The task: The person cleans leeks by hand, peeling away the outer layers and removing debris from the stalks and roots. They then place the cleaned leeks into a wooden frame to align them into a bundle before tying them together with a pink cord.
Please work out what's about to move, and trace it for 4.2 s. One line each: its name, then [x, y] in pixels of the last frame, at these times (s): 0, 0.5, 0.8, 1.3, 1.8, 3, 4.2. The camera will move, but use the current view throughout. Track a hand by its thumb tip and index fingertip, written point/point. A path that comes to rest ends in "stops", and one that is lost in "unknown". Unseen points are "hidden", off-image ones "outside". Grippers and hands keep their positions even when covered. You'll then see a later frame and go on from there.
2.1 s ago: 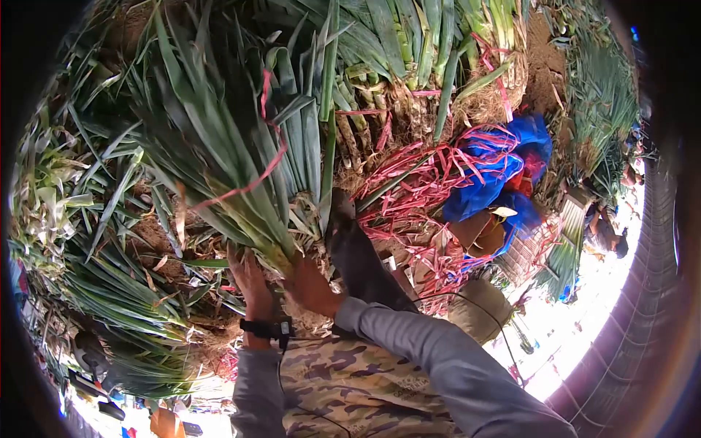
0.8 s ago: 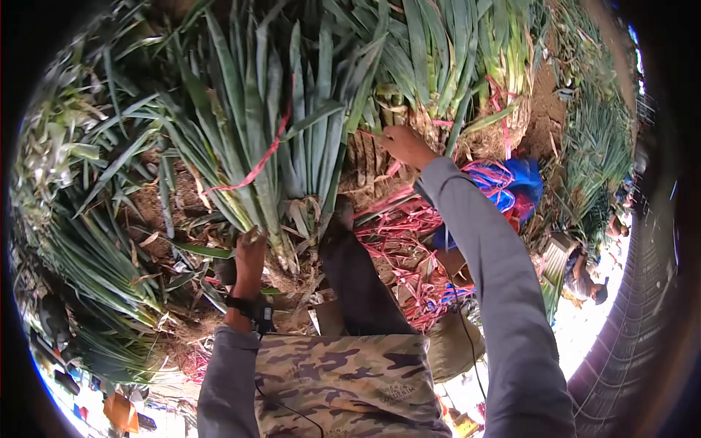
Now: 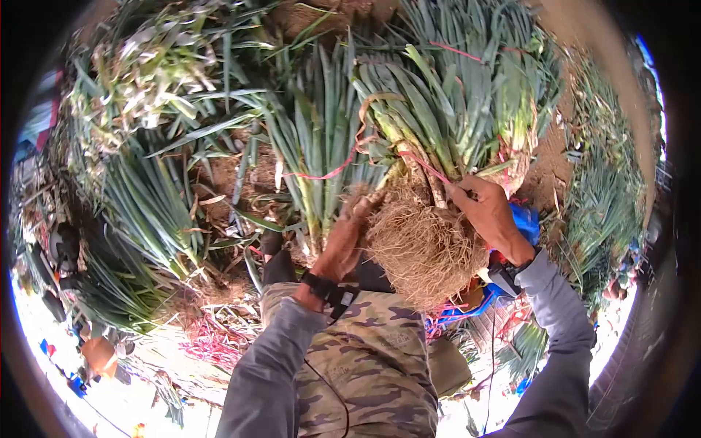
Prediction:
large leek bundle with bushy roots: [411, 137] [258, 152] [195, 203] [219, 209] [236, 254] stops
pink cord: [425, 166] [329, 191] [272, 208] [234, 229] [256, 240] [256, 240] [254, 231]
left hand: [365, 203]/[370, 200] [221, 294]/[245, 261] [191, 313]/[204, 289] [204, 294]/[210, 282] [220, 312]/[223, 308] [213, 398]/[208, 392] [250, 363]/[252, 357]
right hand: [450, 189]/[453, 192] [216, 230]/[231, 235] [150, 299]/[151, 302] [193, 298]/[192, 289] [263, 362]/[269, 356] outside/[285, 433] [259, 263]/[268, 264]

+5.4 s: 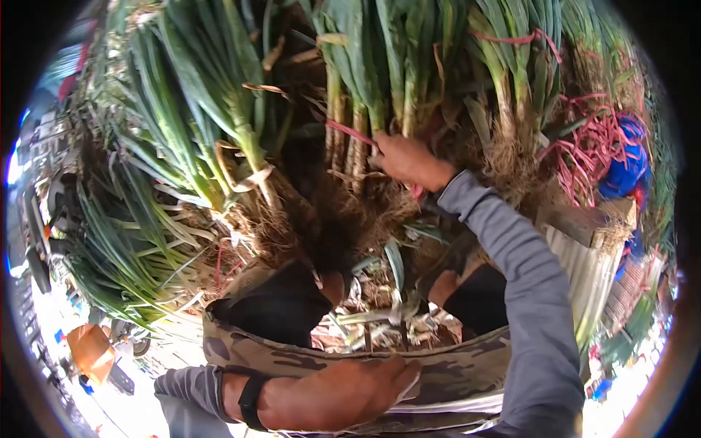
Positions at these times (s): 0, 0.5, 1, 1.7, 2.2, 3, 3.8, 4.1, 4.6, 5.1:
pink cord: [353, 132] [349, 204] [499, 382] [658, 242] hidden hidden hidden hidden hidden hidden
single leek: hidden hidden hidden hidden hidden [468, 185] [443, 416] [467, 430] [444, 423] [425, 400]
left hand: [390, 387]/[403, 371] outside/[418, 420] outside [404, 428]/[415, 399] outside [415, 416]/[445, 368] outside/[507, 380] outside outside/[506, 398] [402, 386]/[426, 277]
right hand: [373, 156]/[385, 145] [357, 302]/[366, 287] outside unknown

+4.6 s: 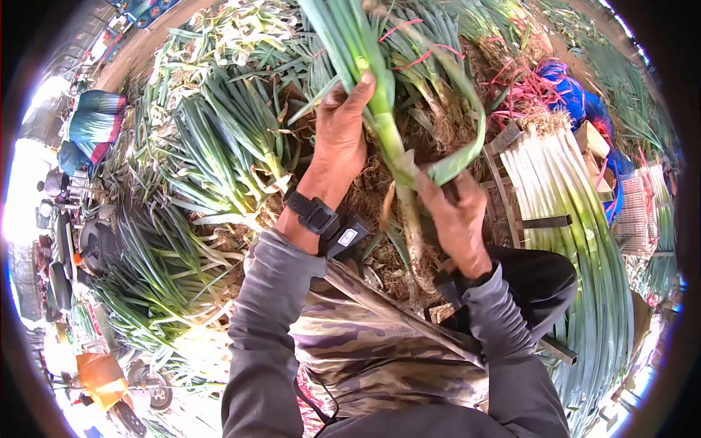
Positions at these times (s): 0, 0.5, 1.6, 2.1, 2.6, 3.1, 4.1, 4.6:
single leek: [389, 137] [365, 124] [314, 101] [366, 89] [364, 123] [302, 116] [333, 112] [368, 126]
left hand: [368, 76]/[368, 73] [321, 63]/[326, 62] [282, 50]/[278, 46] [342, 45]/[341, 43] [343, 59]/[340, 61] [255, 66]/[260, 65] [299, 52]/[303, 51] [351, 59]/[354, 57]
right hand: [420, 180]/[421, 172] [417, 155]/[407, 171] [397, 239]/[394, 234] [367, 118]/[379, 91] [378, 136]/[380, 124] [380, 235]/[390, 218] [405, 154]/[407, 135] [364, 99]/[368, 93]

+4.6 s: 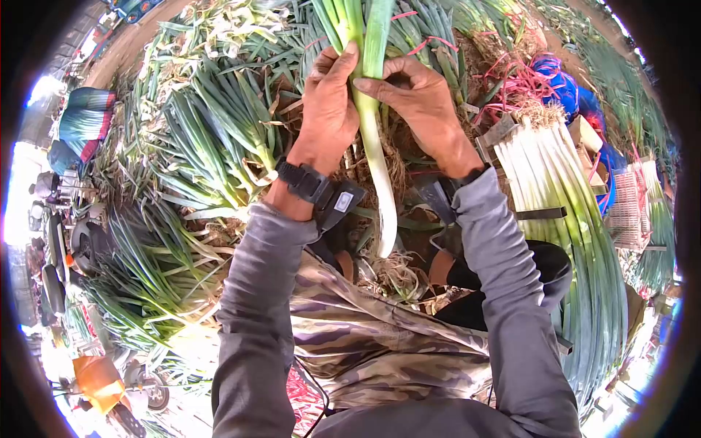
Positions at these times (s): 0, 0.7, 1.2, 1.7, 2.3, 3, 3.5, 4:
single leek: [367, 115] [267, 103] [250, 112] [268, 95] [282, 92] [315, 89] [289, 93] [258, 99]
left hand: [350, 47]/[353, 46] [238, 54]/[222, 52] [215, 67]/[205, 66] [219, 57]/[229, 52] [239, 44]/[265, 29] [267, 34]/[304, 23] [229, 41]/[272, 23] [196, 60]/[228, 43]
right hand: [363, 87]/[367, 82] [417, 239]/[416, 225] [372, 224]/[367, 212] [374, 164]/[378, 144] [392, 123]/[395, 120] [351, 127]/[357, 119] [391, 121]/[385, 129] [384, 248]/[385, 225]

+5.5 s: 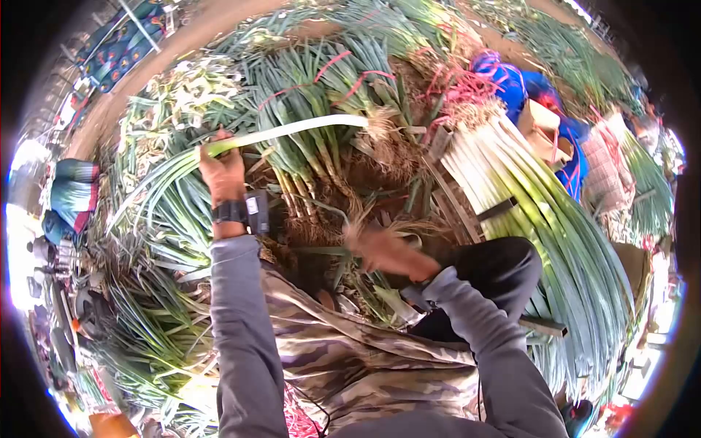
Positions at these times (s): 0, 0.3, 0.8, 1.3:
single leek: [257, 137] [277, 129] [393, 125] hidden
left hand: [213, 140]/[217, 139] [226, 126]/[235, 126] [285, 122]/[289, 123] [379, 119]/[387, 128]
right hand: [372, 232]/[356, 220] [316, 208]/[313, 199] [374, 124]/[369, 117] unknown

